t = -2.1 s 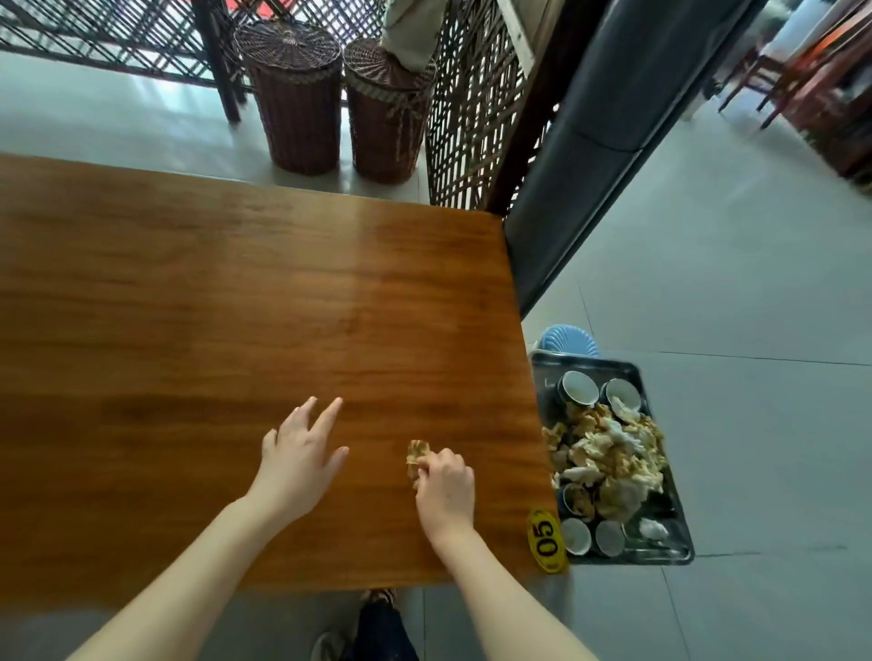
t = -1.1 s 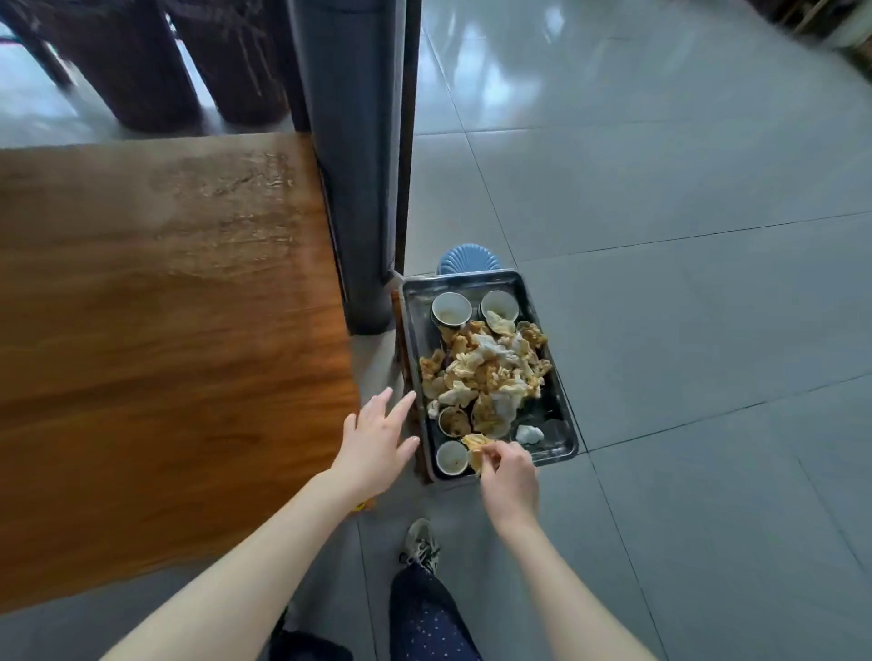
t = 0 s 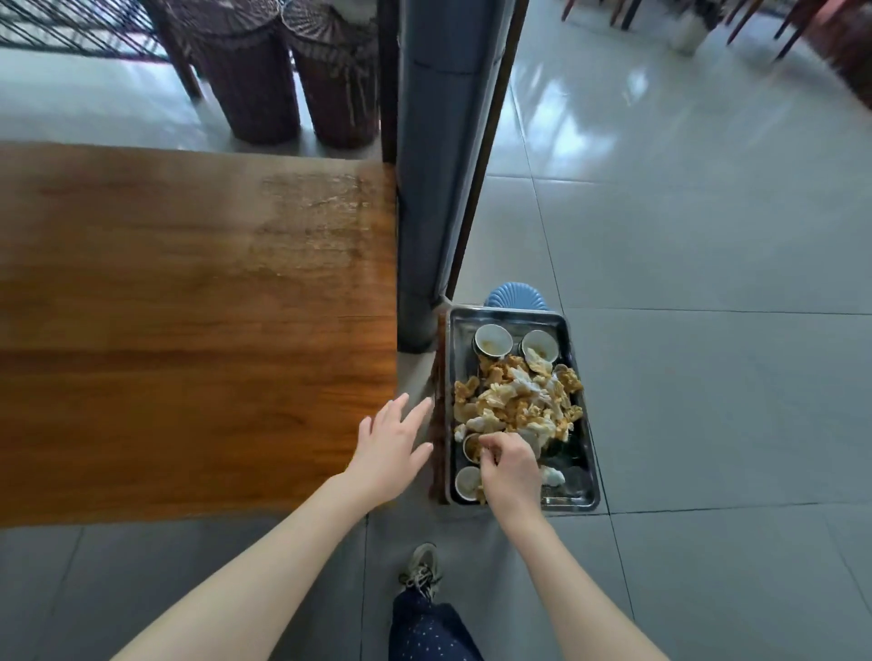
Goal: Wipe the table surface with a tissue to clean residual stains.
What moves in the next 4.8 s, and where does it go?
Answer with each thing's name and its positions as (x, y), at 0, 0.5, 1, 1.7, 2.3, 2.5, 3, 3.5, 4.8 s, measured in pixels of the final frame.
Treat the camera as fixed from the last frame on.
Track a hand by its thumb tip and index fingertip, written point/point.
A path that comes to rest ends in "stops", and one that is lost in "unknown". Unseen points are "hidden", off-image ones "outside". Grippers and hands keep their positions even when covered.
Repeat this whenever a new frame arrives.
left hand: (428, 436)/(426, 390) (153, 500)/(144, 440) outside outside outside outside outside outside outside
right hand: (487, 448)/(480, 438) (281, 476)/(278, 450) outside outside outside outside outside outside outside

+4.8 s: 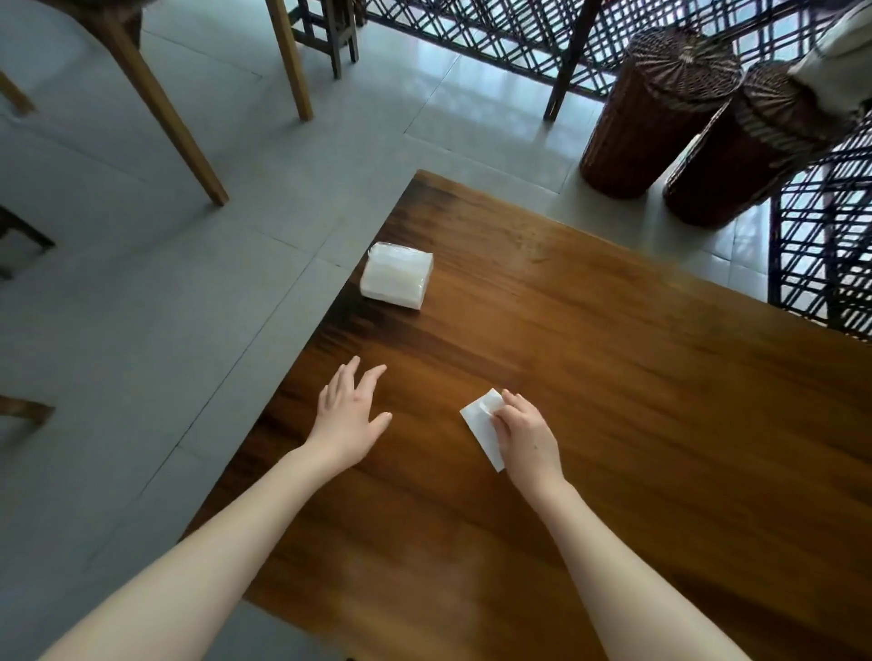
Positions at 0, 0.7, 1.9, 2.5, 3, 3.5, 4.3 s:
white tissue sheet: (484, 423) (544, 373) (465, 256) (448, 232) (438, 226) (447, 236) (435, 233)
left hand: (391, 405)/(380, 358) (403, 418)/(397, 375) (400, 245)/(403, 220) (403, 236)/(403, 237) (402, 240)/(403, 245) stops
right hand: (498, 418)/(494, 419) (567, 398)/(549, 365) (456, 274)/(462, 251) (435, 241)/(441, 228) (446, 236)/(441, 217) (451, 257)/(433, 226) (442, 249)/(422, 237)

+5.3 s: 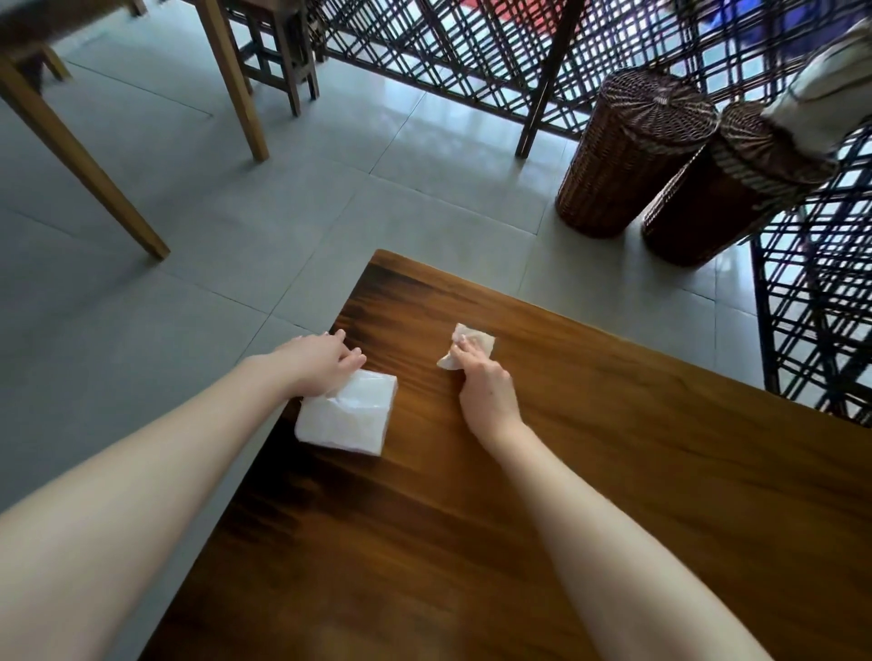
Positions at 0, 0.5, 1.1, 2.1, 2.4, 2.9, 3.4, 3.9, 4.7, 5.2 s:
white tissue sheet: (467, 345) (555, 379) (640, 383) (769, 464) (707, 489) (802, 539) (820, 617) outside outside outside
left hand: (362, 354)/(358, 346) (458, 385)/(469, 341) (529, 455)/(542, 417) (528, 443)/(533, 417) (543, 452)/(544, 418) (612, 548)/(627, 503) (588, 609)/(612, 557) outside/(581, 620) outside outside
right hand: (476, 370)/(458, 339) (559, 401)/(547, 374) (644, 411)/(626, 379) (777, 500)/(752, 460) (717, 531)/(689, 486) (807, 570)/(781, 528) (833, 658)/(801, 601) outside/(695, 659) outside outside

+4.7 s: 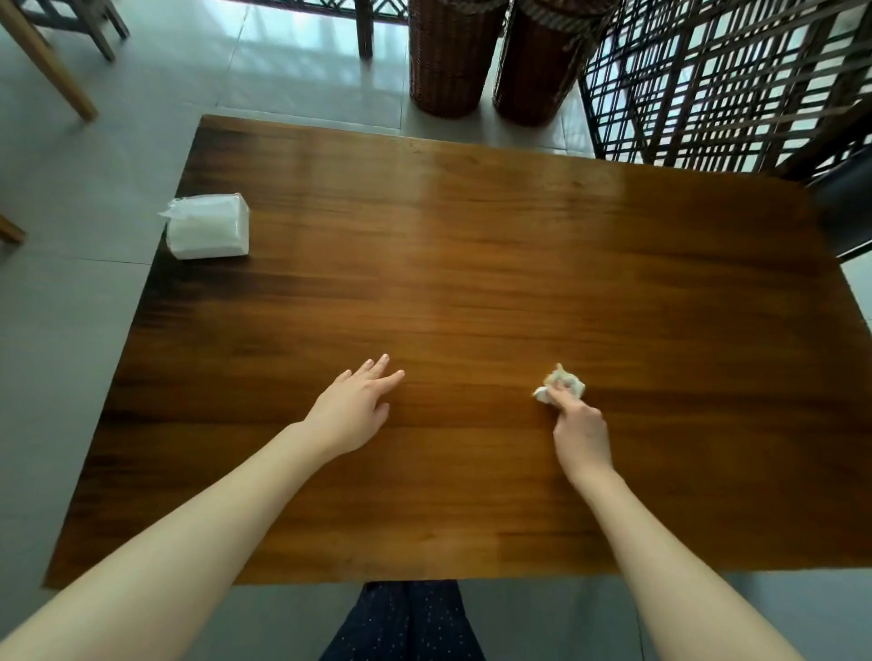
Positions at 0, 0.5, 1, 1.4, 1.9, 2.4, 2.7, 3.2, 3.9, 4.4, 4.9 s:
white tissue sheet: (560, 386) (424, 488) (423, 516) (584, 508) (527, 522) (510, 512) (502, 437) (457, 297) (485, 203) (564, 250) (508, 385)
left hand: (383, 396)/(404, 360) (355, 420)/(374, 380) (353, 509)/(369, 460) (383, 546)/(398, 493) (430, 508)/(448, 462) (452, 433)/(472, 395) (443, 407)/(458, 370) (421, 325)/(425, 291) (414, 299)/(410, 264) (443, 319)/(442, 282) (467, 380)/(472, 337)
right hand: (567, 407)/(550, 383) (455, 548)/(418, 505) (441, 573)/(413, 516) (588, 546)/(567, 502) (544, 554)/(526, 512) (527, 557)/(513, 522) (513, 452)/(497, 437) (472, 297)/(458, 297) (501, 205)/(489, 204) (572, 255)/(560, 251) (516, 397)/(500, 393)

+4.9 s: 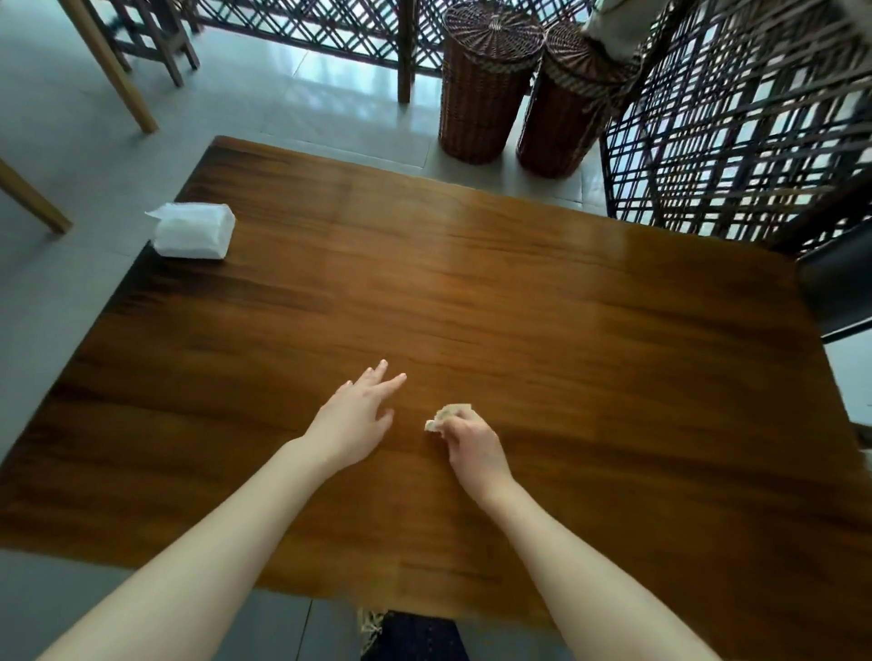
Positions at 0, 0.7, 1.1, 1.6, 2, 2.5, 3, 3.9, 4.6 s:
white tissue sheet: (444, 417) (507, 547) (595, 582) (696, 590) (586, 573) (643, 523) (643, 457) (508, 440) (544, 357)
left hand: (392, 403)/(405, 363) (416, 502)/(443, 459) (465, 549)/(499, 506) (528, 537)/(558, 500) (560, 509)/(581, 470) (573, 473)/(578, 431) (543, 445)/(543, 404) (488, 409)/(491, 372) (477, 358)/(485, 324)
right hand: (450, 430)/(435, 423) (505, 567)/(491, 548) (599, 603)/(585, 581) (702, 606)/(691, 595) (586, 592)/(575, 575) (641, 541)/(626, 527) (650, 465)/(637, 450) (524, 460)/(510, 451) (555, 373)/(540, 361)

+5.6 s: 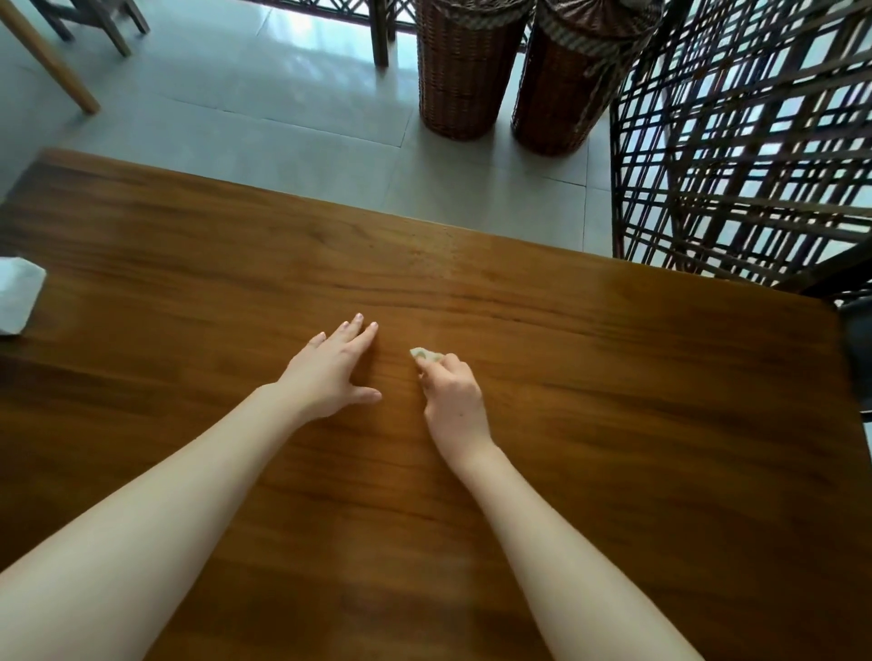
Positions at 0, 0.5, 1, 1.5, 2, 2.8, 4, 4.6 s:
white tissue sheet: (425, 357) (408, 306) (451, 267) (441, 246) (436, 229) (396, 315) (623, 516) (565, 516)
left hand: (383, 391)/(376, 311) (364, 363)/(354, 289) (343, 353)/(334, 282) (334, 355)/(324, 282) (334, 353)/(324, 282) (328, 352)/(325, 287) (517, 511)/(534, 437) (522, 560)/(532, 481)
right hand: (430, 379)/(416, 356) (416, 327)/(406, 321) (453, 284)/(447, 274) (440, 260)/(435, 253) (431, 243)/(431, 237) (400, 330)/(390, 322) (632, 549)/(623, 526) (578, 553)/(565, 525)

